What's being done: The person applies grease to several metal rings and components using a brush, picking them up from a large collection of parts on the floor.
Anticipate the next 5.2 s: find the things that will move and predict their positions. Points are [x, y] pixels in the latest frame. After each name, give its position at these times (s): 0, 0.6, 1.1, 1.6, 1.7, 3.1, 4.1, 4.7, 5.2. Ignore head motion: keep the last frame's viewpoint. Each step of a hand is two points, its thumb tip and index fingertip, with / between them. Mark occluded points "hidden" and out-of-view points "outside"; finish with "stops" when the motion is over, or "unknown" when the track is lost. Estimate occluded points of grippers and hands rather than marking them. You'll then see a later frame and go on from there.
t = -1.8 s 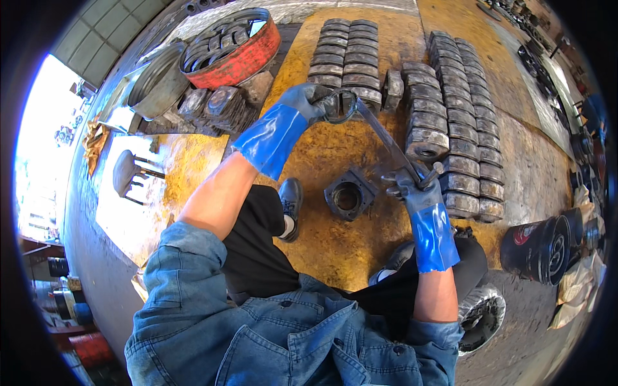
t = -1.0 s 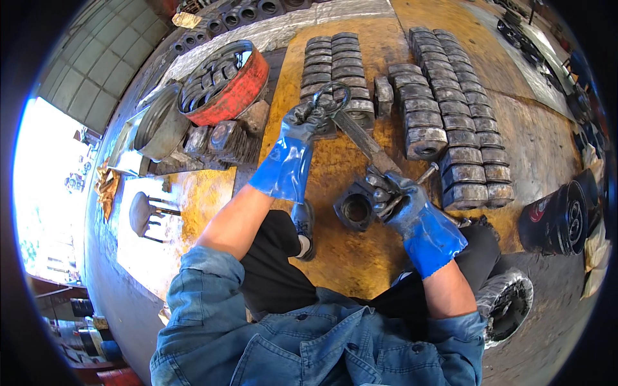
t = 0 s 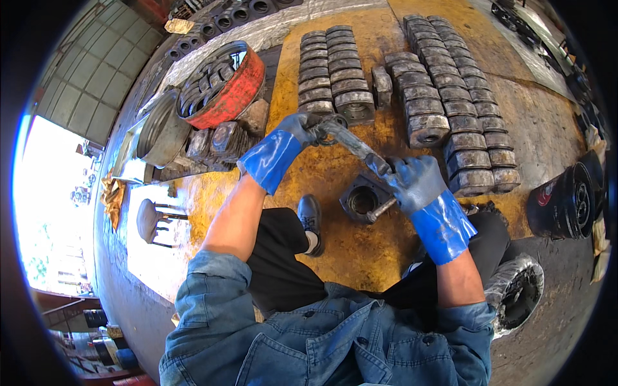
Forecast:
flat metal scraper with bolt crosspiece: [367, 156] [373, 136] [375, 134] [377, 137] [377, 138] [381, 138] [372, 146] [378, 143] [381, 136]
thin dark metal ring: [330, 129] [316, 89] [318, 89] [334, 110] [334, 112] [326, 112] [338, 122] [327, 119] [327, 115]
left hand: [323, 131]/[326, 125] [304, 102]/[305, 94] [305, 101]/[307, 94] [319, 120]/[323, 110] [320, 119]/[323, 110] [325, 113]/[331, 104] [324, 128]/[324, 121] [317, 120]/[313, 122] [309, 117]/[308, 119]
right hand: [395, 178]/[388, 172] [406, 160]/[394, 152] [407, 156]/[390, 149] [409, 154]/[394, 152] [408, 155]/[393, 154] [397, 160]/[390, 149] [382, 167]/[380, 154] [399, 176]/[395, 149] [403, 178]/[396, 150]

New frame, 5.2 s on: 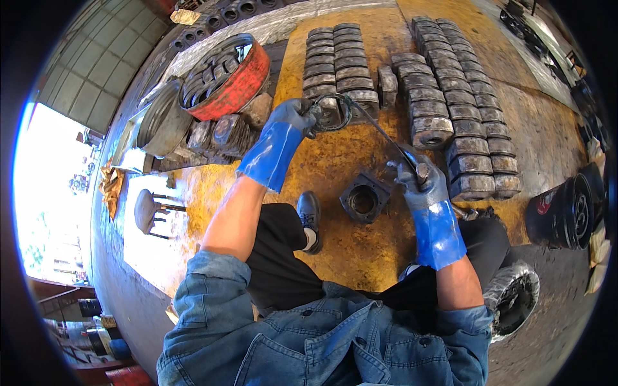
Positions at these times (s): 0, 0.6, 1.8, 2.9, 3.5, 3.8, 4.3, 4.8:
thin dark metal ring: [332, 112] [332, 114] [341, 95] [340, 117] [329, 95] [328, 81] stops
left hand: [314, 113]/[313, 115] [316, 115]/[317, 116] [327, 103]/[329, 95] [327, 126]/[330, 110] [313, 102]/[312, 93] stops
right hand: [406, 179]/[401, 151] [406, 179]/[400, 153] [417, 162]/[398, 161] [410, 167]/[407, 165] [400, 168]/[403, 146] [415, 157]/[398, 152] stops

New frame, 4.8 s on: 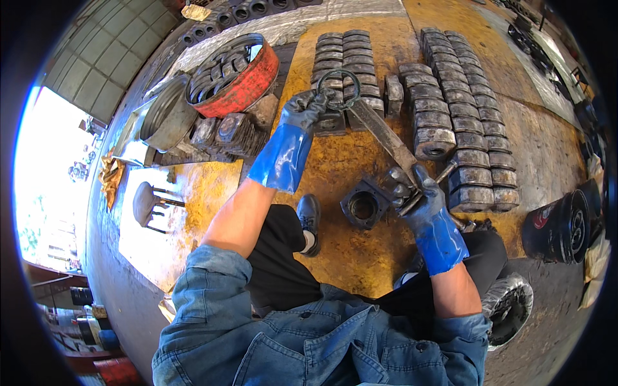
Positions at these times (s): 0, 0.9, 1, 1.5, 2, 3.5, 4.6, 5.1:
flat metal scraper with bolt crosspiece: [388, 140] [405, 134] [402, 136] [403, 139] [396, 153] [586, 230] [527, 320] [475, 338]
thin dark metal ring: [338, 90] [348, 104] [356, 112] [347, 110] [354, 126] [330, 130] [334, 149] [339, 151]
left hand: [320, 102]/[324, 94] [334, 109]/[334, 104] [342, 116]/[343, 109] [328, 106]/[333, 103] [348, 128]/[346, 116] [334, 138]/[335, 136] [337, 154]/[342, 152] [342, 151]/[346, 151]
right hand: [420, 167]/[405, 161] [432, 163]/[414, 157] [428, 164]/[409, 158] [429, 166]/[414, 161] [420, 170]/[405, 167] [591, 240]/[587, 231] [525, 337]/[521, 329] [464, 352]/[465, 348]

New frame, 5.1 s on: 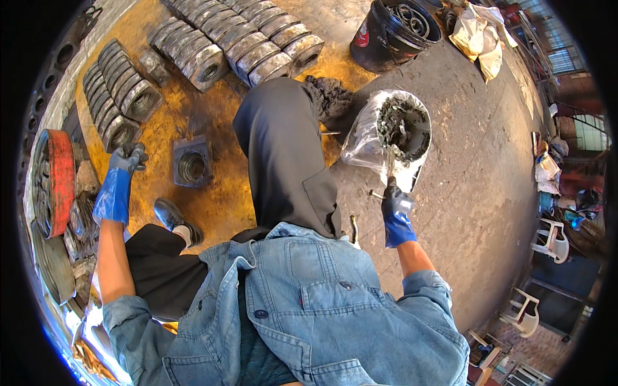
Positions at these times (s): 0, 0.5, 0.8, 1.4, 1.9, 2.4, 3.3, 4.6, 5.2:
flat metal scraper with bolt crosspiece: [390, 169] [418, 182] [422, 185] [306, 54] [178, 139] [183, 147] [180, 146] [160, 136] [134, 113]
thin dark metal ring: [133, 152] [141, 151] [146, 150] hidden hidden hidden hidden hidden hidden
left hand: [134, 149]/[138, 145] [151, 147]/[150, 153] [151, 151]/[151, 148] [197, 177]/[203, 173] [210, 173]/[218, 169] [202, 184]/[203, 183] [147, 181]/[153, 167] [144, 143]/[138, 123] [103, 150]/[121, 119]
right hand: [393, 187]/[392, 183] [422, 197]/[415, 192] [440, 189]/[430, 183] [284, 42]/[271, 52] [184, 132]/[195, 139] [187, 144]/[200, 144] [194, 139]/[198, 146] [184, 141]/[168, 130] [162, 127]/[153, 112]

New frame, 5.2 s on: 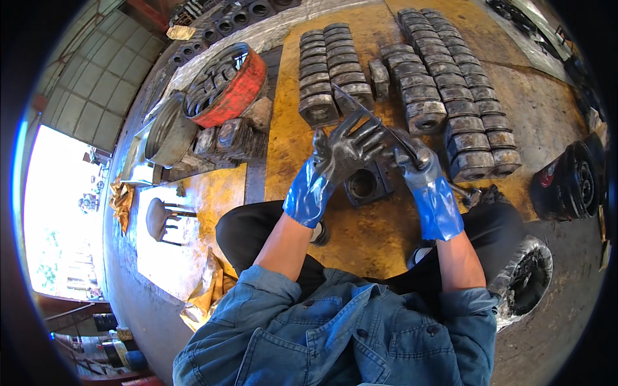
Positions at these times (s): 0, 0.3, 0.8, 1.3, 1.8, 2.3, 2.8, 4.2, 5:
flat metal scraper with bolt crosspiece: [377, 121] [348, 147] [366, 141] [377, 138] [364, 173] [385, 154] [380, 193] [372, 186] [365, 176]
left hand: [332, 125]/[355, 111] [312, 117]/[348, 110] [335, 119]/[304, 112] [337, 124]/[297, 114] [331, 141]/[329, 132] [325, 155]/[331, 154] [366, 211]/[366, 212] [371, 211]/[363, 207] [362, 205]/[362, 208]
right hand: [394, 155]/[391, 135] [388, 179]/[385, 172] [394, 164]/[382, 156] [394, 165]/[389, 155] [374, 189]/[371, 181] [399, 174]/[397, 164] [403, 203]/[391, 194] [378, 190]/[381, 190] [368, 171]/[366, 178]

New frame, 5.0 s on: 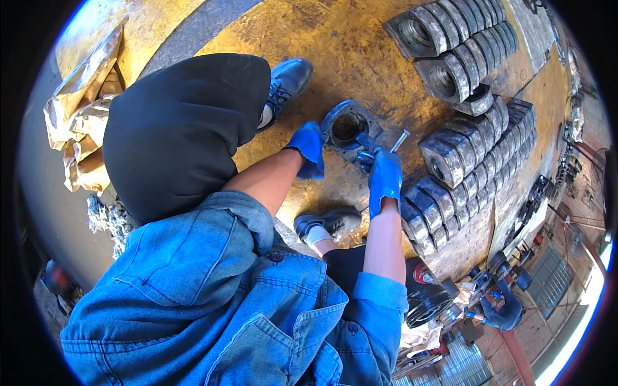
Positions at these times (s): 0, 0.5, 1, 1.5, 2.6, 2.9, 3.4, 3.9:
flat metal scraper with bolt crosspiece: [369, 145] [359, 129] [347, 137] [365, 146] [353, 160] [350, 155] [431, 190] [470, 210]
left hand: [324, 137]/[320, 137] [325, 136]/[322, 138] [324, 136]/[322, 138] [327, 136]/[323, 139] [326, 135]/[321, 138] [322, 137]/[316, 139] [332, 132]/[330, 120] [326, 125]/[325, 122]
right hand: [377, 148]/[366, 147] [358, 137]/[361, 133] [351, 135]/[357, 147] [369, 154]/[366, 142] [351, 166]/[347, 161] [356, 166]/[345, 161] [434, 224]/[428, 216] [468, 242]/[461, 228]

